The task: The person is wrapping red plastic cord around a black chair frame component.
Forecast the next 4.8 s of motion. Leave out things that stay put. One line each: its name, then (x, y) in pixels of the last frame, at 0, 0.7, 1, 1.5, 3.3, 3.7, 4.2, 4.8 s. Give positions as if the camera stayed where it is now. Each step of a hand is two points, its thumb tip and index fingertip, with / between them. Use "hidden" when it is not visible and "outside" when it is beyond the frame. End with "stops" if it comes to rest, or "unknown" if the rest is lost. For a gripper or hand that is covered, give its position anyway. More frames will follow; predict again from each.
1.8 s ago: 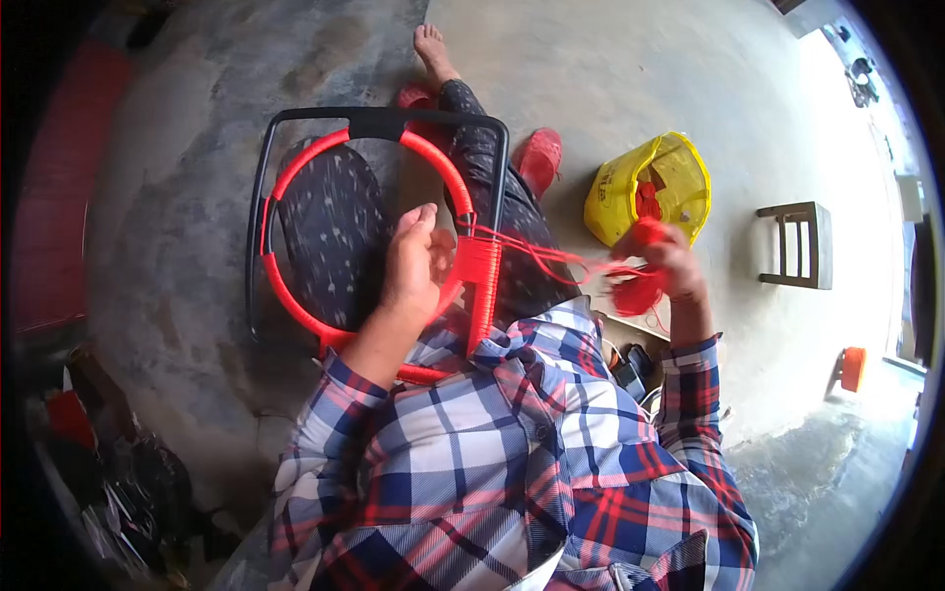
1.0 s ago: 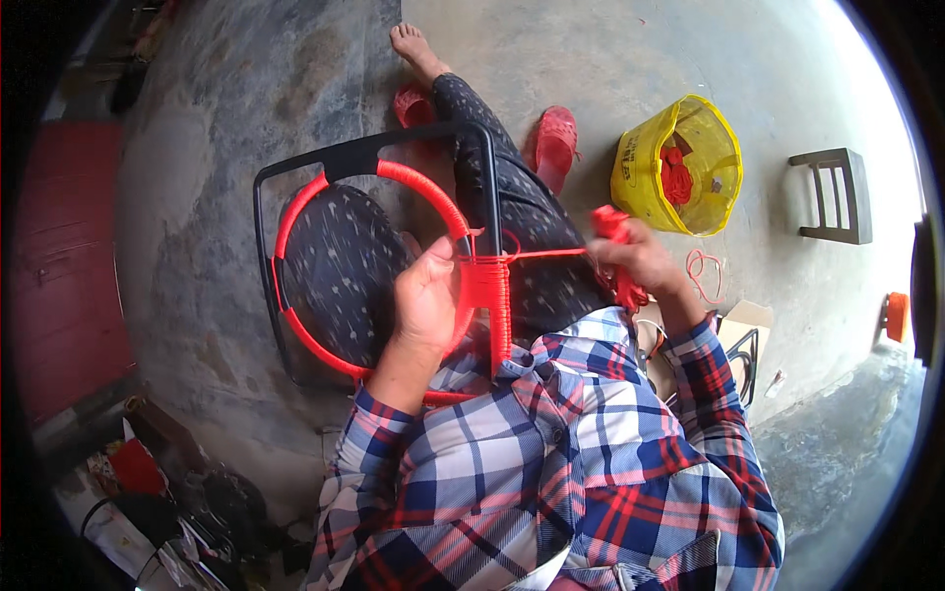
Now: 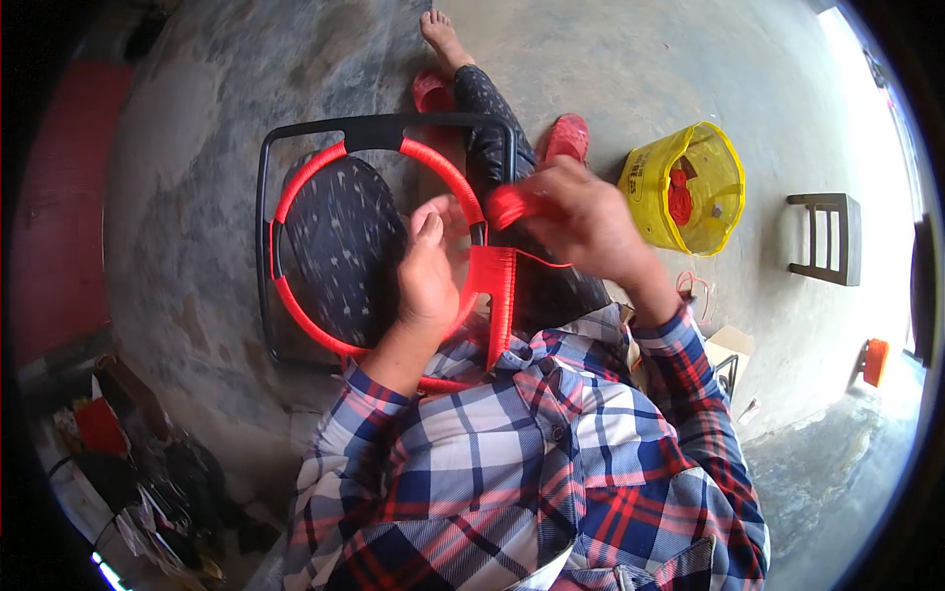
bundle of red plastic cord: (529, 207) (483, 218) (702, 297) (568, 262) (700, 224) (564, 249) (571, 279) (719, 273)
left hand: (444, 223)/(461, 202) (480, 248)/(490, 225) (471, 245)/(478, 215) (481, 246)/(490, 235) (469, 230)/(485, 205) (475, 238)/(499, 217) (467, 240)/(487, 228) (470, 222)/(485, 210)
right hand: (538, 222)/(529, 190) (536, 245)/(537, 221) (756, 260)/(737, 235) (550, 246)/(547, 231) (732, 193)/(718, 203) (541, 233)/(546, 246) (556, 290)/(568, 298) (743, 249)/(740, 244)

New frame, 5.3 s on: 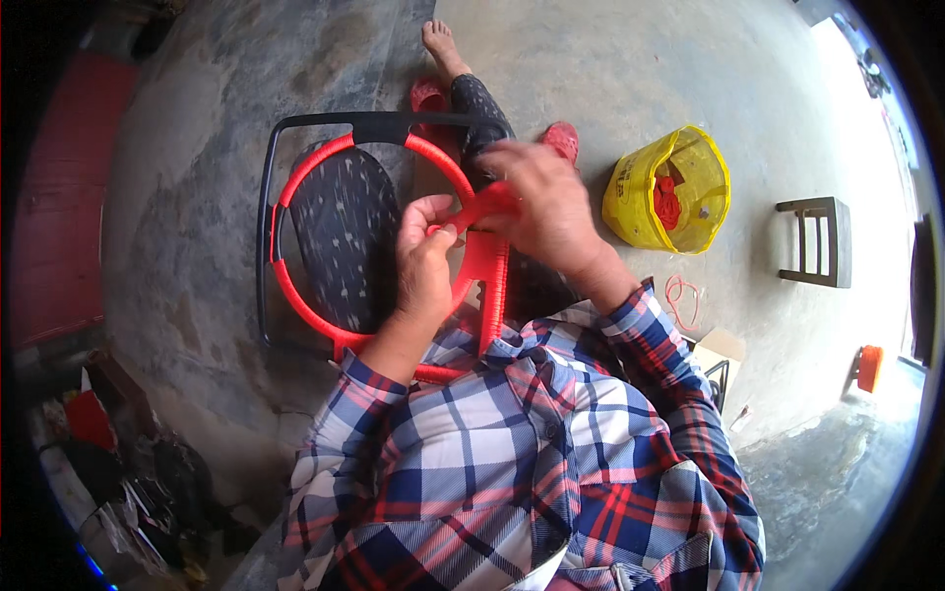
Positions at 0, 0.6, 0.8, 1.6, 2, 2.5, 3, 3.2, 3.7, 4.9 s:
bundle of red plastic cord: (484, 205) (537, 217) (693, 280) (597, 248) (577, 308) (483, 214) (608, 226) (725, 230) (579, 242) (424, 202)
left hand: (456, 226)/(451, 195) (463, 240)/(472, 222) (463, 235)/(472, 217) (478, 237)/(485, 227) (458, 214)/(472, 205) (447, 216)/(459, 206) (436, 211)/(453, 207) (445, 204)/(464, 194) (460, 225)/(486, 210) (470, 240)/(473, 210)
right hand: (502, 209)/(502, 169) (579, 228)/(570, 202) (741, 251)/(723, 220) (580, 240)/(583, 225) (581, 310)/(548, 286) (536, 217)/(533, 181) (640, 213)/(621, 179) (751, 202)/(740, 210) (552, 227)/(561, 241) (508, 242)/(510, 208)

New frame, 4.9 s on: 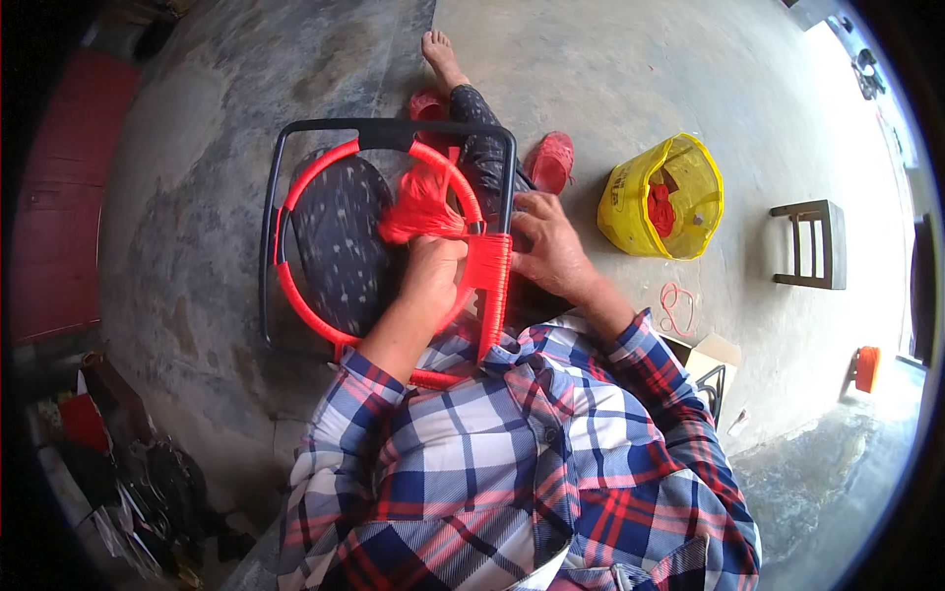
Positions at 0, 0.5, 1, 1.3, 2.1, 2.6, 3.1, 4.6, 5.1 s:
bundle of red plastic cord: (422, 210) (551, 219) (496, 232) (510, 240) (573, 240) (774, 235) (558, 326) (669, 258) (613, 281)
left hand: (467, 247)/(470, 218) (466, 236)/(467, 212) (460, 222)/(456, 215) (439, 218)/(441, 219) (479, 242)/(474, 230) (472, 241)/(490, 242) (469, 241)/(496, 234) (454, 230)/(490, 218) (461, 245)/(486, 231)
right hand: (505, 249)/(507, 216) (595, 216)/(569, 198) (501, 224)/(503, 213) (501, 282)/(502, 246) (553, 221)/(553, 209) (790, 226)/(780, 210) (521, 308)/(513, 273) (670, 224)/(668, 226) (597, 258)/(601, 262)

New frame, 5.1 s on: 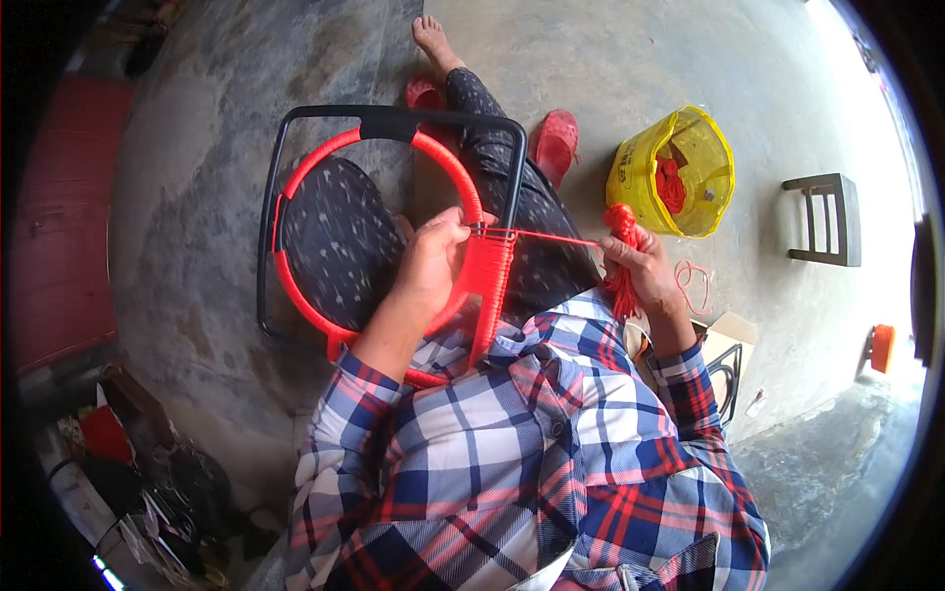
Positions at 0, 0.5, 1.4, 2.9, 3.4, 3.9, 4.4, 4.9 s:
bundle of red plastic cord: (622, 262) (620, 255) (441, 203) (587, 291) (544, 271) (484, 203) (679, 243) (584, 263)
left hand: (461, 232)/(487, 215) (456, 231)/(479, 209) (474, 239)/(486, 217) (511, 245)/(480, 214) (465, 213)/(491, 215) (462, 227)/(480, 216) (465, 219)/(487, 205) (471, 230)/(494, 216)
right hand: (604, 239)/(609, 242) (603, 238)/(610, 222) (519, 249)/(519, 220) (601, 301)/(563, 262) (517, 248)/(503, 217) (509, 251)/(500, 216) (680, 191)/(674, 189) (545, 235)/(558, 244)

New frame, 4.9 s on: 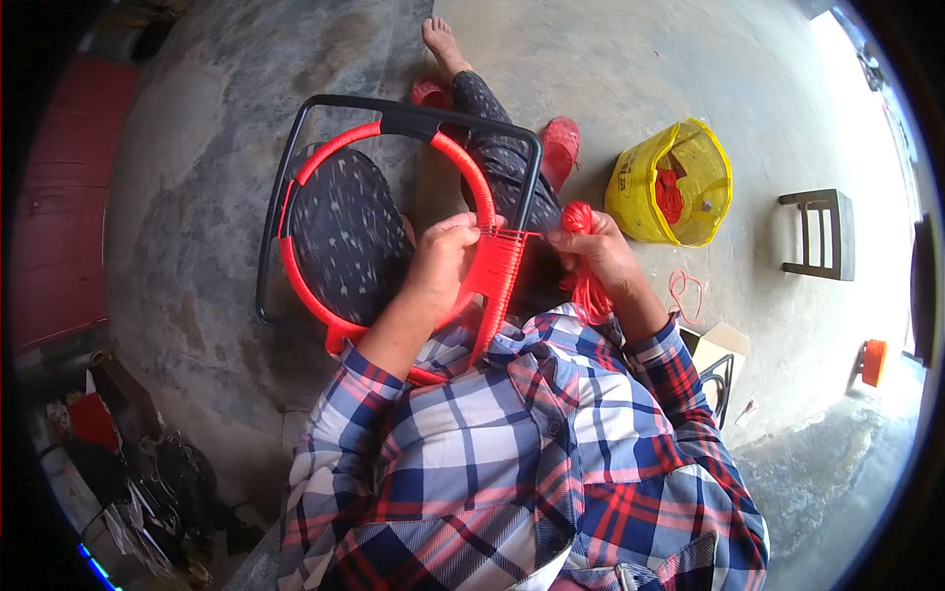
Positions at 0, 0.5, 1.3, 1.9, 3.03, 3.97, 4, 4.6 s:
black chair frame with red-wrapped ring: (388, 233) (389, 237) (367, 249) (375, 241) stops
bundle of red plastic cord: (585, 266) (575, 289) (702, 254) (479, 185) (555, 246) (501, 222) (501, 223) (497, 233)
left hand: (476, 229)/(498, 217) (475, 231)/(490, 222) (447, 209)/(458, 211) (445, 232)/(444, 197) (468, 233)/(476, 219) (441, 211)/(478, 219) (447, 211)/(481, 218) (445, 222)/(461, 226)
right hand: (548, 238)/(560, 247) (546, 286)/(561, 291) (724, 232)/(709, 220) (525, 196)/(542, 158) (546, 232)/(540, 220) (531, 241)/(526, 211) (516, 245)/(508, 214) (499, 250)/(491, 214)

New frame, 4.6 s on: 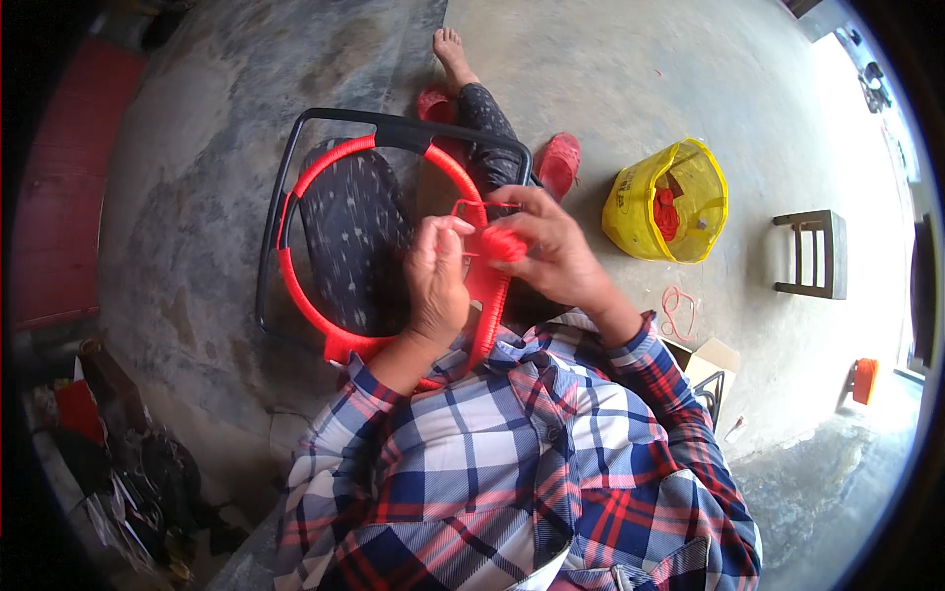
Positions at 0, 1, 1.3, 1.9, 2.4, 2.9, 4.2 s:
bundle of red plastic cord: (502, 244) (609, 252) (628, 259) (612, 287) (507, 229) (443, 206) (536, 250)
left hand: (452, 230)/(466, 235) (458, 236)/(483, 223) (464, 236)/(490, 227) (466, 241)/(486, 229) (455, 223)/(456, 200) (477, 247)/(485, 218) (468, 234)/(478, 225)
right hand: (503, 260)/(497, 225) (597, 230)/(603, 232) (646, 224)/(638, 224) (620, 249)/(617, 254) (499, 236)/(481, 202) (505, 259)/(502, 230) (506, 225)/(502, 222)

